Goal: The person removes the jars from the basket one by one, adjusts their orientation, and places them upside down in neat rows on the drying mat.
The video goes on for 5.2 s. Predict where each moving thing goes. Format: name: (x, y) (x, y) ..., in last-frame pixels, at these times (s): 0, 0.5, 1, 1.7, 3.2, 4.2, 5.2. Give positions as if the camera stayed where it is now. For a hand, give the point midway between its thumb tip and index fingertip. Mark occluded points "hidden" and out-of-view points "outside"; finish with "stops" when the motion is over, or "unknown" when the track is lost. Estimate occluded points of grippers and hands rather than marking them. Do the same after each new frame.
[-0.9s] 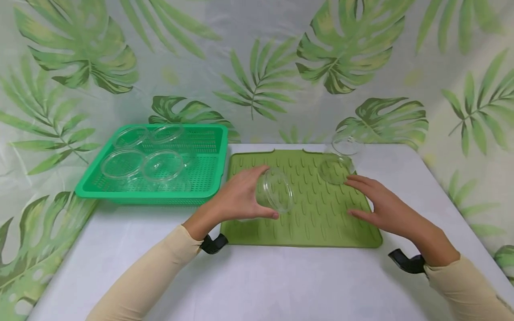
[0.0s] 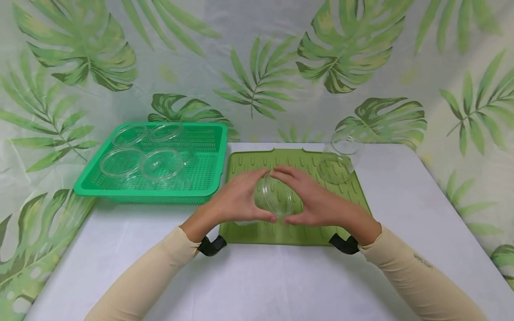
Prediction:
clear plastic jar: (266, 196) (267, 196) (266, 196) (266, 193) (266, 185) (269, 180) (277, 175)
left hand: (276, 192) (275, 193) (271, 194) (259, 193) (254, 178) (266, 173) (278, 168)
right hand: (280, 197) (276, 197) (278, 197) (289, 193) (288, 187) (285, 190) (290, 187)

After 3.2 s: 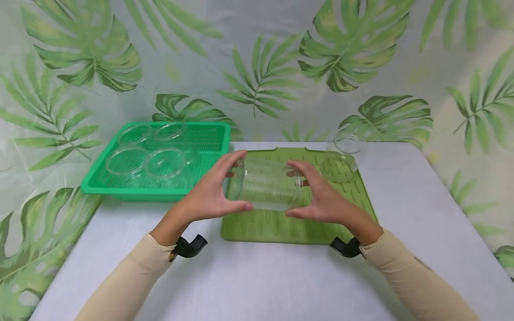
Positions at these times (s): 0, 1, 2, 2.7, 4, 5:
clear plastic jar: (267, 185) (269, 179) (278, 175) (263, 175) (262, 172) (272, 162)
left hand: (255, 178) (266, 173) (278, 168) (265, 167) (263, 161) (275, 150)
right hand: (289, 187) (286, 190) (291, 186) (338, 202) (366, 229) (368, 223)

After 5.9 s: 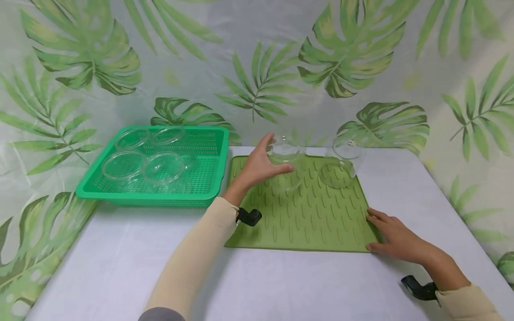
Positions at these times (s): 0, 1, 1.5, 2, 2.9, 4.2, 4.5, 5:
clear plastic jar: (284, 163) (297, 163) stops
left hand: (287, 149) (299, 150) (296, 150) (298, 151) (297, 151) (297, 162) (273, 179) (193, 168)

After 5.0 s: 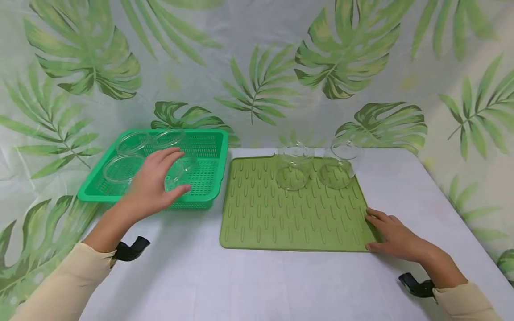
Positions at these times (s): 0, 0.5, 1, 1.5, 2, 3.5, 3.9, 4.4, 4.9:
clear plastic jar: (169, 177) (169, 177) (169, 177) (168, 177) (169, 173) (171, 148) (183, 159) (199, 172) (210, 179)
left hand: (192, 170) (171, 167) (170, 172) (170, 172) (168, 165) (165, 143) (181, 151) (203, 166) (215, 175)

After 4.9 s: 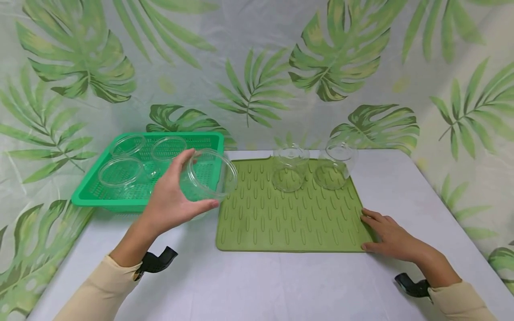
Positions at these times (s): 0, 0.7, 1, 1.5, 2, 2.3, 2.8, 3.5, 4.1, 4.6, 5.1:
clear plastic jar: (206, 180) (228, 194) (240, 204) (247, 209) (255, 214) (260, 215) (264, 222) (263, 226) (261, 226) (261, 224) (264, 220)
left hand: (211, 177) (234, 192) (251, 202) (257, 205) (265, 210) (271, 213) (271, 217) (270, 220) (263, 222) (255, 220) (252, 224)
right hand: (361, 231) (361, 231) (361, 231) (361, 229) (336, 214) (300, 215) (278, 222) (273, 226) (277, 226) (283, 221) (290, 216)

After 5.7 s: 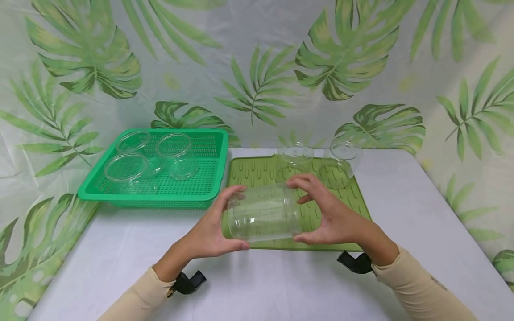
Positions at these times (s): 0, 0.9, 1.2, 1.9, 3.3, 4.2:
clear plastic jar: (263, 213) (261, 209) (260, 213) (256, 208) (236, 180) (240, 170)
left hand: (250, 215) (249, 205) (250, 208) (250, 204) (234, 177) (241, 164)
right hand: (292, 211) (288, 215) (285, 218) (287, 217) (365, 230) (364, 231)

